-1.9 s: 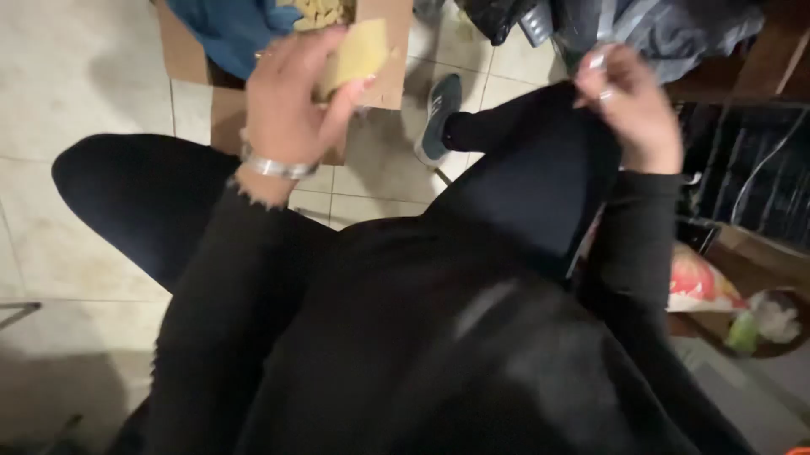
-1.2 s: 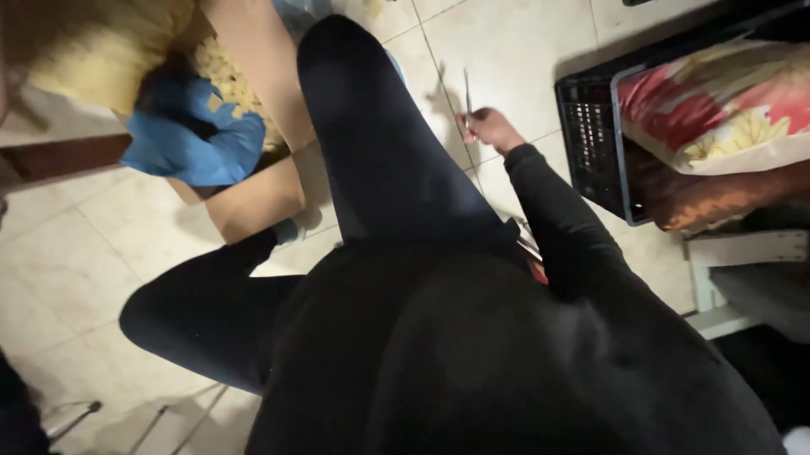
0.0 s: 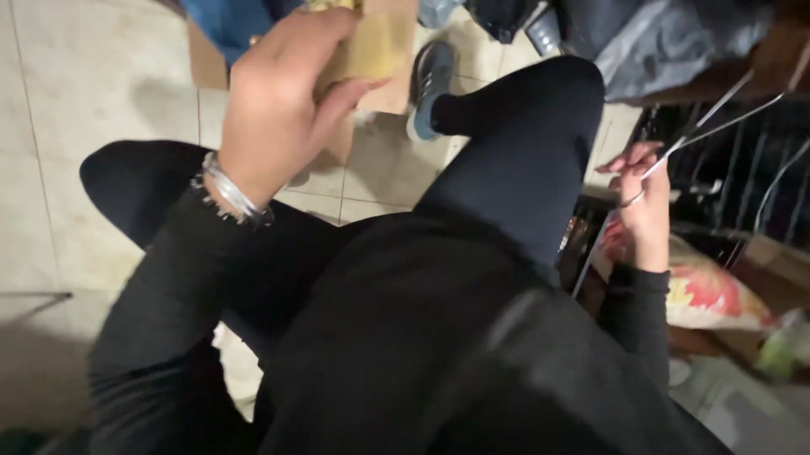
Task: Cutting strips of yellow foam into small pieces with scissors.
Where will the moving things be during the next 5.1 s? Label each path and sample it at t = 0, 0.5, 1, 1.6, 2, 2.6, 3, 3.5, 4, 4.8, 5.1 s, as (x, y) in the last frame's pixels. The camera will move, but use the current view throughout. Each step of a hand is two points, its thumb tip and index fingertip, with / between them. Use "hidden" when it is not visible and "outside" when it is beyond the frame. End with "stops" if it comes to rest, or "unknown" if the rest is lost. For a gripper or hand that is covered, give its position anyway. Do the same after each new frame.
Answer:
metal scissors: (683, 136) (348, 111) (334, 99) (349, 115) (341, 104) (345, 93) (349, 97) (335, 99) (349, 113) (350, 110) (343, 101)
narrow yellow foam strip: (370, 48) (235, 127) (225, 133) (249, 129) (253, 131) (305, 89) (299, 85) (304, 91) (254, 141) (265, 148) (305, 93)
left hand: (367, 77)/(353, 22) (295, 102)/(276, 80) (288, 103)/(280, 92) (309, 103)/(293, 87) (296, 101)/(292, 80) (319, 104)/(296, 85) (301, 98)/(284, 84) (309, 99)/(287, 86) (298, 104)/(291, 90) (308, 96)/(278, 79) (317, 99)/(282, 80)
right hand: (619, 160)/(615, 155) (356, 158)/(366, 138) (350, 147)/(362, 130) (356, 154)/(366, 134) (351, 141)/(366, 138) (349, 132)/(363, 129) (354, 130)/(370, 134) (340, 137)/(357, 133) (356, 150)/(371, 136) (358, 151)/(368, 138) (352, 143)/(363, 133)

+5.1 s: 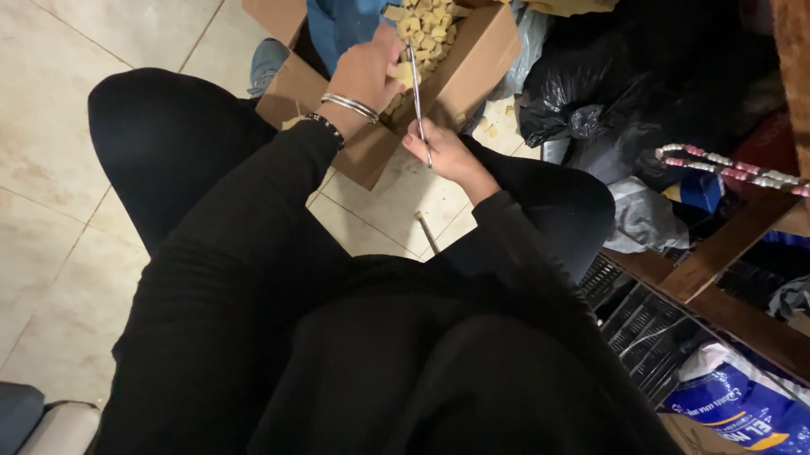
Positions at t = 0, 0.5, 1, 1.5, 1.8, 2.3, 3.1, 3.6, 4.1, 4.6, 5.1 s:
left hand: (401, 84)/(389, 48) (391, 75)/(382, 46) (399, 96)/(380, 60) (392, 88)/(394, 68) (390, 77)/(381, 52) (397, 86)/(394, 59) (379, 74)/(374, 52) (392, 84)/(378, 49) (395, 82)/(389, 55) (390, 69)/(382, 43) (387, 72)/(387, 46)

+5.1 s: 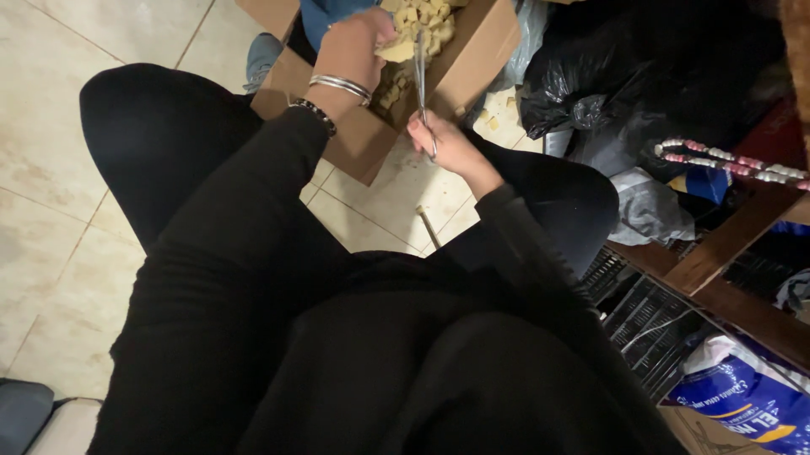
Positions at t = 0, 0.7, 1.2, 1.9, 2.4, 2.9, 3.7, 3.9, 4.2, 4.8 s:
narrow yellow foam strip: (396, 48) (391, 40) (405, 53) (411, 61) (404, 67) (399, 61) (405, 64) (404, 60) (404, 65) (397, 64)
left hand: (382, 60)/(381, 33) (389, 43)/(374, 27) (399, 60)/(392, 42) (410, 63)/(403, 53) (403, 47)/(399, 45) (400, 56)/(384, 45) (401, 55)/(398, 51) (398, 48)/(392, 46) (404, 51)/(395, 52) (390, 53)/(392, 53)

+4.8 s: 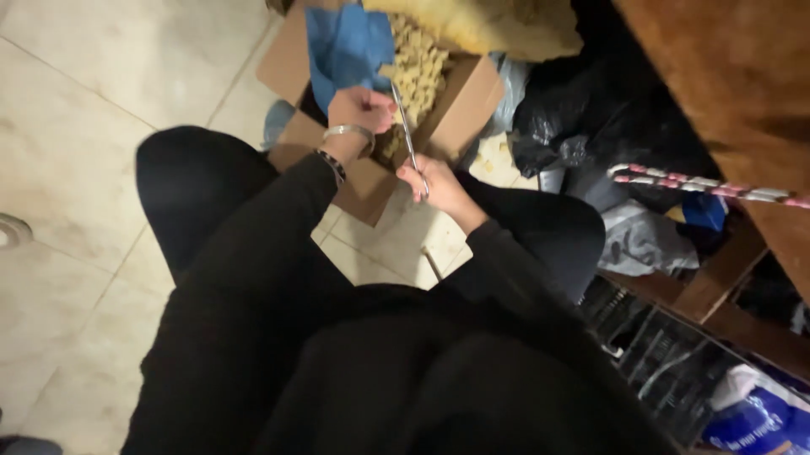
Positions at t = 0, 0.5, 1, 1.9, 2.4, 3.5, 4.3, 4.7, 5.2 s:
metal scissors: (408, 136) (485, 138) (491, 142) (479, 155) (752, 366) (373, 307) (455, 187) (494, 154) (479, 154)
wide yellow foam strip: hidden hidden hidden (410, 93) (381, 70) (387, 77) (373, 65) (423, 113) (405, 104)
left hand: (390, 106)/(391, 106) outside outside (426, 145)/(395, 113) (393, 127)/(372, 98) (396, 120)/(375, 94) (391, 128)/(368, 99) (426, 167)/(414, 106) (307, 93)/(283, 61)
right hand: (399, 170)/(404, 176) (459, 168)/(458, 166) (467, 168)/(464, 168) (452, 187)/(460, 179) outside (399, 382)/(427, 330) (439, 239)/(455, 230) (465, 187)/(469, 190) (454, 189)/(460, 191)

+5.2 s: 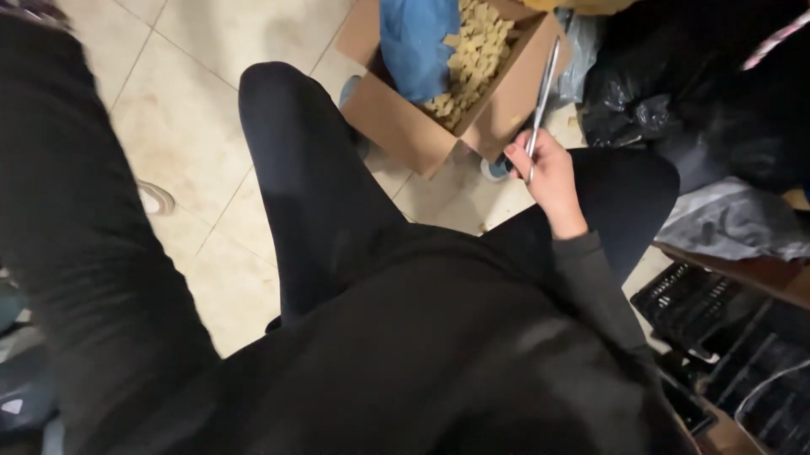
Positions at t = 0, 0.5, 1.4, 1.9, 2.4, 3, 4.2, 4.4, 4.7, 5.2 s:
metal scissors: (540, 111) (480, 155) (490, 142) (491, 151) (492, 141) (491, 164) (488, 151) (492, 155) (490, 142) (489, 144)
wide yellow foam strip: (465, 45) (451, 39) (479, 63) (486, 69) (482, 60) (488, 74) (481, 69) (490, 76) (484, 69) (479, 60)
left hand: (372, 33)/(353, 2) (444, 50)/(432, 17) (477, 86)/(474, 41) (481, 105)/(476, 65) (480, 96)/(473, 55) (481, 126)/(479, 64) (474, 93)/(473, 43) (482, 115)/(488, 58) (477, 104)/(480, 41) (467, 75)/(472, 26)
right hand: (509, 148)/(516, 151) (463, 202)/(474, 176) (463, 185)/(491, 173) (473, 191)/(484, 172) (463, 183)/(491, 176) (472, 208)/(483, 176) (470, 196)/(485, 173) (470, 195)/(486, 161) (466, 189)/(492, 175) (466, 190)/(496, 182)

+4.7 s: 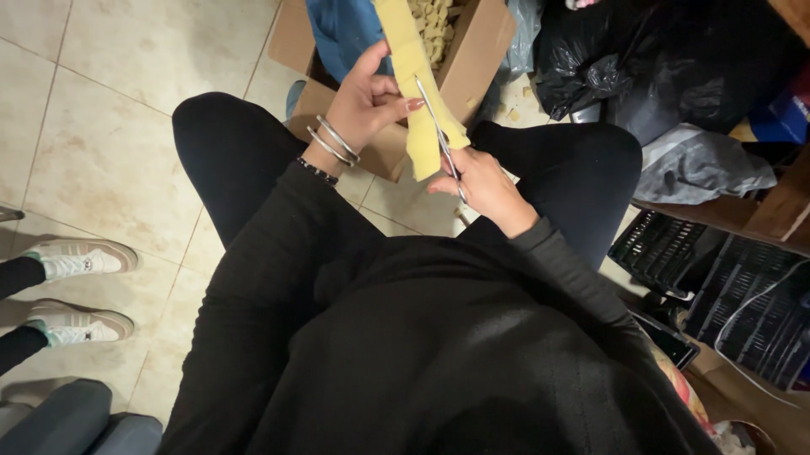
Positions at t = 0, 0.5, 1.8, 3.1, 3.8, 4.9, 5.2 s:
wide yellow foam strip: (411, 68) (404, 61) (394, 48) (393, 44) (407, 63) (416, 86) (415, 89)
left hand: (414, 104)/(400, 40) (396, 80)/(387, 29) (389, 68)/(384, 29) (380, 60)/(377, 32) (402, 83)/(404, 61) (402, 83)/(403, 69) (387, 61)/(373, 27)

